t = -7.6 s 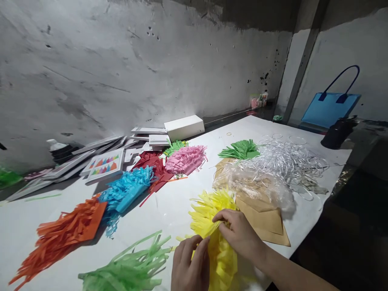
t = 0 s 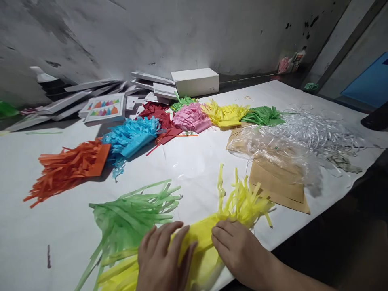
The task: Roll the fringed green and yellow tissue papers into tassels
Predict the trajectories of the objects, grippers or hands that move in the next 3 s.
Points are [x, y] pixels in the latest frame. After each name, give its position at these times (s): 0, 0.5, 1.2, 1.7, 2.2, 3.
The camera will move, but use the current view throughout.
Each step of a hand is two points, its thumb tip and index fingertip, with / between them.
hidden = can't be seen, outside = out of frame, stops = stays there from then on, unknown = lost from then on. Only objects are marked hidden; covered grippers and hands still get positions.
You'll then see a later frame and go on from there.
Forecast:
yellow fringed tissue sheet: [203, 241] [208, 249] [206, 245] [203, 247] [208, 248] [203, 248]
left hand: [190, 241]/[189, 231] [192, 263]/[201, 255] [190, 250]/[190, 257] [190, 256]/[200, 256] [192, 256]/[193, 257] [195, 251]/[203, 254]
right hand: [218, 241]/[212, 248] [226, 240]/[224, 247] [223, 231]/[217, 236] [212, 249]/[213, 255] [225, 235]/[225, 243] [210, 248]/[210, 256]

